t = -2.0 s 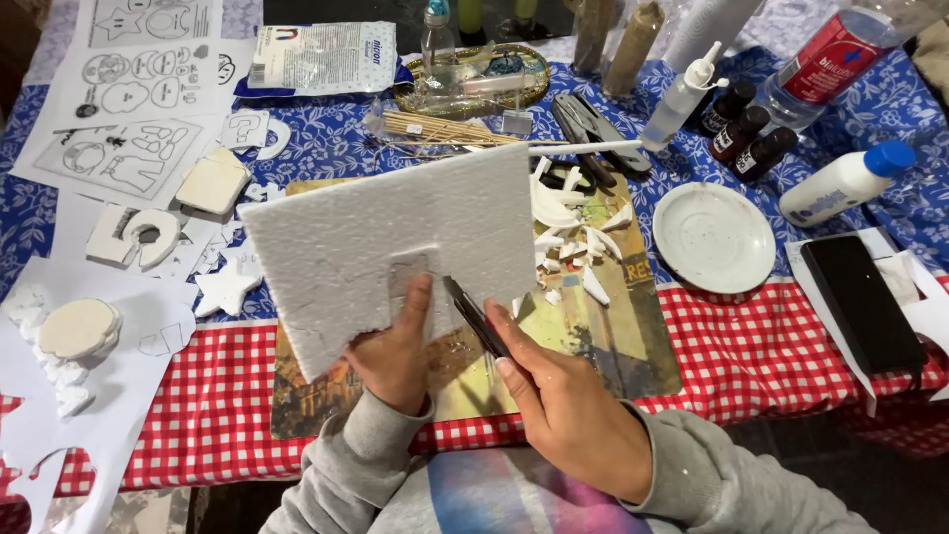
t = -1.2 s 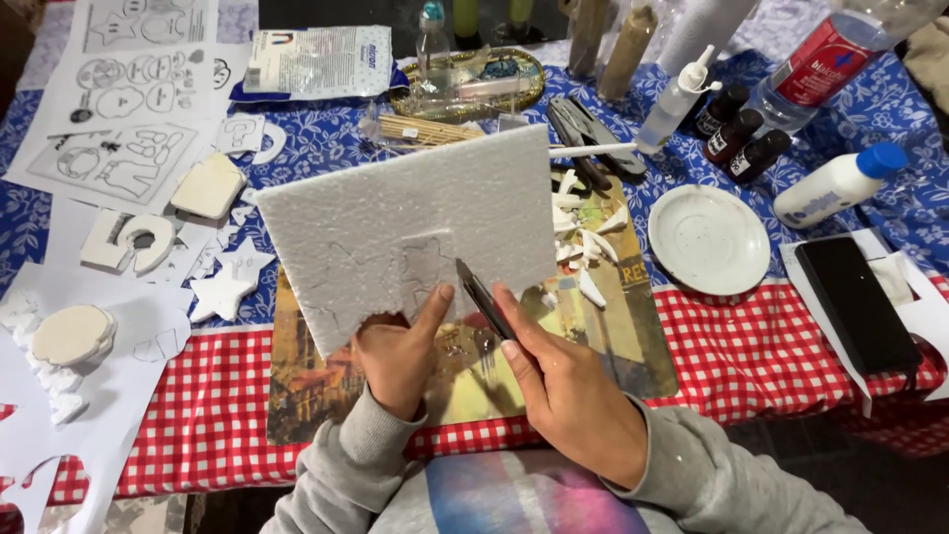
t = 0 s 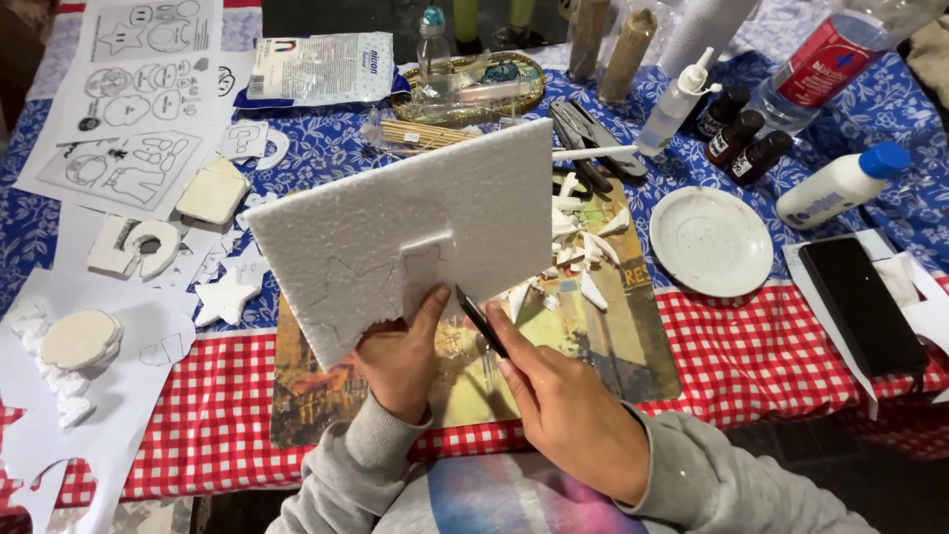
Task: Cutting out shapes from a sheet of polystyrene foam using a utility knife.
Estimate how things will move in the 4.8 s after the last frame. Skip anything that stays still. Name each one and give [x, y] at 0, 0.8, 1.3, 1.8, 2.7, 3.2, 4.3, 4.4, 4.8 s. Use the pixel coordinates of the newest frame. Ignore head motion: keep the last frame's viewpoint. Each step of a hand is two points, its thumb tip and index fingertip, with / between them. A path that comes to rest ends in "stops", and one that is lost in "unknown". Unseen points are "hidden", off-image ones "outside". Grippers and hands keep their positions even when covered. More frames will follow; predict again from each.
large white foam sheet: [400, 225] [333, 232] [355, 297] [349, 332] [300, 272] stops
red and black utility knife: [488, 331] [518, 329] [550, 291] [607, 253] [585, 255] [525, 264] [541, 342] [533, 344] [568, 301]
small foam piece with traced star: hidden [387, 262] [477, 304] [519, 277] [514, 279] [480, 314] [457, 288] [457, 290] [450, 275]
left hand: [441, 293]/[420, 273] [410, 281]/[414, 269] [485, 334]/[459, 301] [501, 454]/[517, 421] [464, 318]/[446, 271] [478, 310]/[472, 276] [447, 297]/[428, 273] [449, 299]/[429, 273] [436, 292]/[420, 286]
right hand: [505, 373]/[494, 298] [530, 359]/[513, 299] [498, 340]/[518, 314] [548, 283]/[576, 276] [539, 282]/[562, 275] [499, 307]/[509, 284] [544, 373]/[538, 309] [543, 377]/[532, 318] [579, 329]/[562, 289]

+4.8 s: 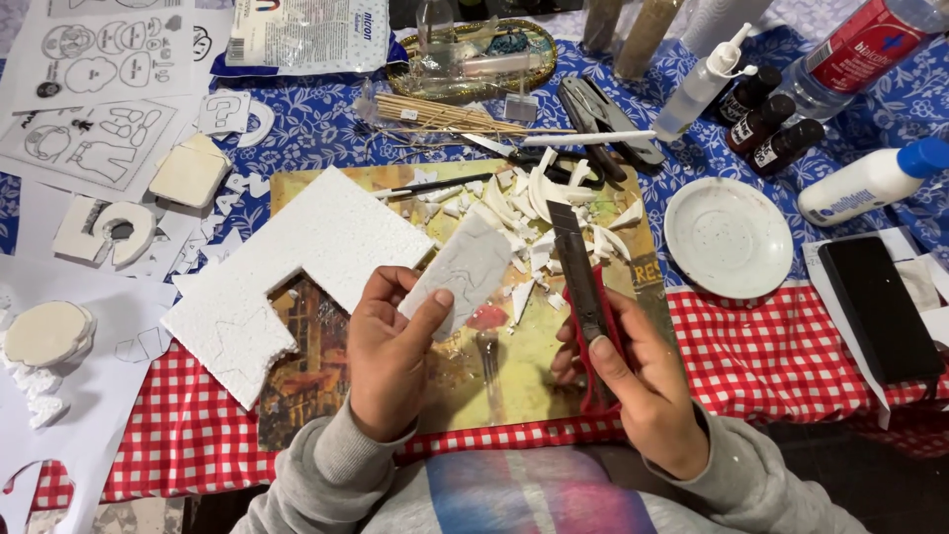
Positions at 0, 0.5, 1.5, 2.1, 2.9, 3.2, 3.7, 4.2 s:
red and black utility knife: [587, 309] [563, 356] [553, 372] [549, 373] [548, 369] [548, 371] [550, 387] hidden
small foam piece with traced star: [458, 276] [468, 283] [510, 308] [519, 320] [516, 322] [521, 326] [532, 336] [524, 334]
left hand: [442, 295]/[425, 288] [456, 303]/[445, 277] [485, 331]/[471, 300] [493, 340]/[481, 315] [491, 345]/[479, 317] [493, 348]/[484, 323] [501, 359]/[493, 330] [492, 354]/[488, 327]
right hand: [600, 341]/[579, 294] [579, 381]/[562, 339] [570, 383]/[532, 351] [562, 380]/[515, 336] [558, 374]/[515, 337] [556, 376]/[514, 339] [555, 387]/[511, 341] [555, 377]/[517, 350]

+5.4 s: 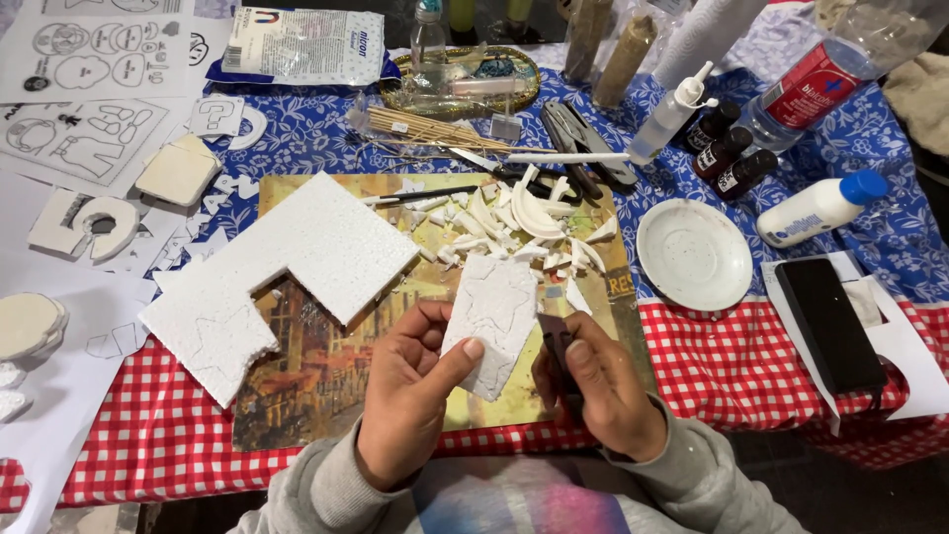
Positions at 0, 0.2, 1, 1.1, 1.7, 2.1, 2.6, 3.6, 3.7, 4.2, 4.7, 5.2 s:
red and black utility knife: [560, 360] [559, 372] [520, 358] [521, 358] [518, 356] [582, 346] [564, 343] [514, 353] [513, 350] [510, 349] stops
small foam piece with traced star: [491, 323] [489, 320] [478, 316] [477, 315] [471, 317] [478, 324] [486, 329] [485, 328] [484, 328] [482, 327] [479, 326] [473, 318]
right hand: [576, 343]/[546, 357] [560, 338]/[547, 368] [524, 383]/[530, 351] [525, 383]/[528, 349] [522, 384]/[524, 353] [558, 331]/[547, 311] [537, 330]/[531, 308] [516, 382]/[534, 370] [517, 380]/[530, 361] [519, 385]/[528, 363] [521, 379]/[523, 354] [521, 383]/[526, 363]

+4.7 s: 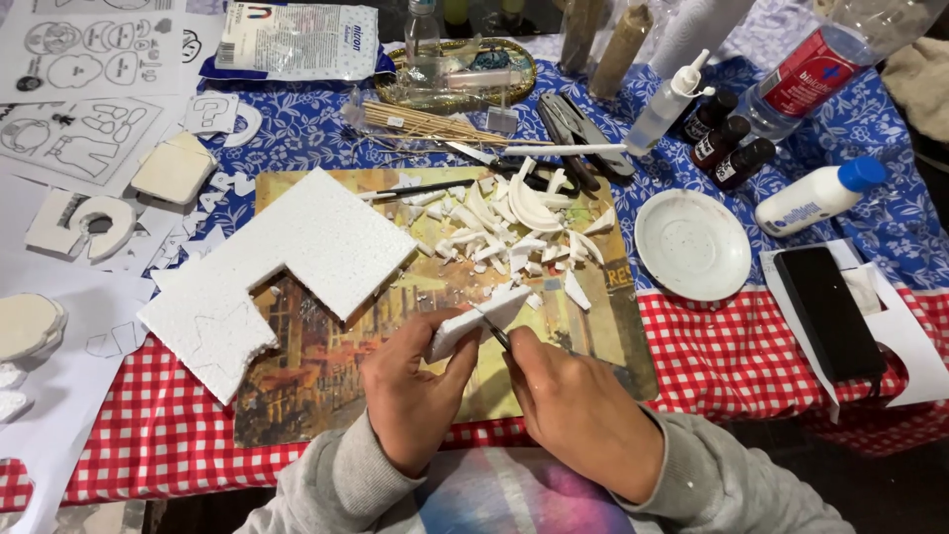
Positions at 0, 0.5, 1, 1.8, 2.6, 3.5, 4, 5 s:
red and black utility knife: [503, 340] [502, 342] [502, 343] [523, 353] [506, 350] [505, 350] [560, 326] [583, 285]
small foam piece with traced star: [477, 322] [471, 314] [472, 313] [456, 301] [466, 307] [464, 305] [483, 313] [463, 336]
left hand: [473, 335]/[459, 313] [464, 329]/[450, 307] [466, 329]/[452, 308] [459, 321]/[435, 307] [467, 327]/[450, 314] [464, 323]/[447, 310] [480, 332]/[469, 314] [475, 330]/[468, 305]
right hand: [519, 375]/[522, 350] [520, 380]/[525, 359] [516, 373]/[527, 361] [525, 380]/[539, 376] [508, 378]/[524, 371] [509, 375]/[524, 374] [514, 322]/[521, 274] [569, 256]/[581, 253]

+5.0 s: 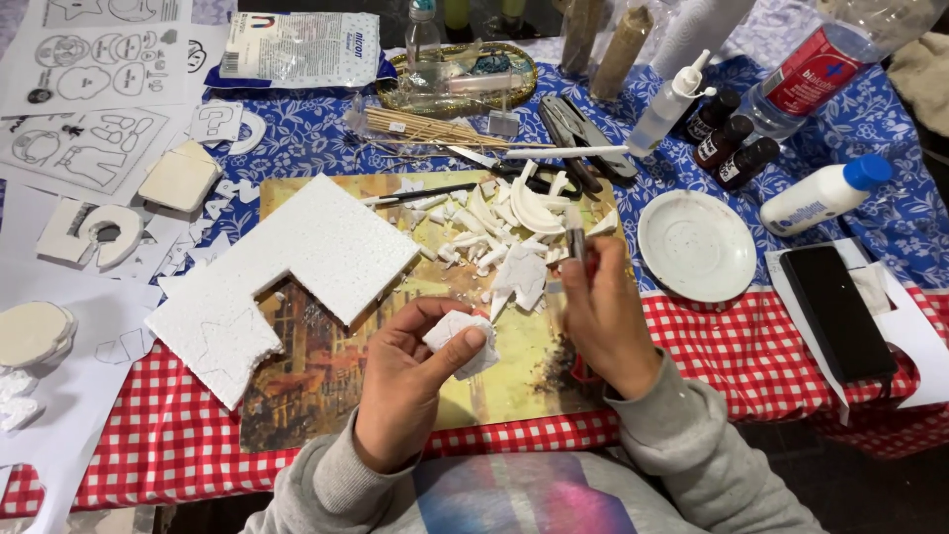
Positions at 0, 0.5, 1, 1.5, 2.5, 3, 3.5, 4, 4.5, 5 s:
red and black utility knife: [580, 289] [526, 349] [516, 347] [509, 345] [537, 283] [537, 308] [553, 329] [542, 360] [534, 368] [533, 366]
small foam piece with traced star: [461, 341] [478, 357] [474, 356] [465, 355] [446, 334] [463, 340] [478, 334] [482, 334] [490, 340] [494, 346]
left hand: [472, 335]/[466, 310] [479, 336]/[495, 327] [477, 332]/[496, 328] [469, 331]/[487, 324] [460, 324]/[456, 293] [475, 342]/[459, 305] [484, 339]/[476, 296] [481, 340]/[475, 303] [487, 344]/[491, 310] [491, 350]/[495, 315]
right hand: [566, 260]/[578, 258] [529, 356]/[530, 358] [516, 350]/[516, 353] [512, 351]/[512, 354] [533, 290]/[544, 299] [541, 316]/[531, 303] [533, 329]/[544, 304] [552, 372]/[536, 354] [546, 377]/[536, 364] [541, 373]/[526, 355]

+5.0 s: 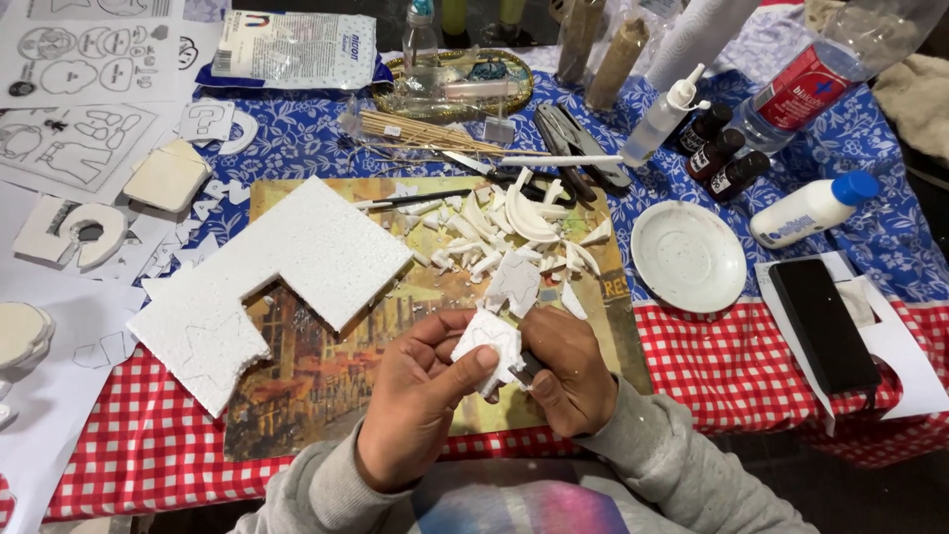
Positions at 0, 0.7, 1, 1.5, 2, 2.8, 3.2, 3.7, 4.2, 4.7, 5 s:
red and black utility knife: [528, 369] [533, 366] [533, 365] [566, 354] [540, 355] [532, 358] [526, 357] [518, 355] [516, 354] [511, 353] [562, 361]
small foam piece with traced star: [488, 349] [493, 353] [495, 355] [466, 343] [488, 355] [485, 357] [482, 353] [480, 349] [473, 346] [467, 341] [467, 336]
left hand: [486, 353]/[489, 318] [491, 357]/[495, 323] [492, 361]/[498, 325] [461, 345]/[466, 310] [486, 354]/[489, 322] [484, 355]/[485, 327] [479, 351]/[482, 322] [477, 346]/[477, 318] [469, 342]/[469, 313] [460, 339]/[462, 309] [474, 346]/[455, 309]
right hand: [537, 377]/[520, 357] [538, 375]/[518, 351] [534, 372]/[512, 347] [573, 360]/[559, 340] [547, 355]/[535, 363] [534, 357]/[525, 357] [529, 355]/[525, 361] [519, 354]/[520, 361] [515, 353]/[518, 364] [515, 352]/[519, 365] [516, 354]/[513, 335]

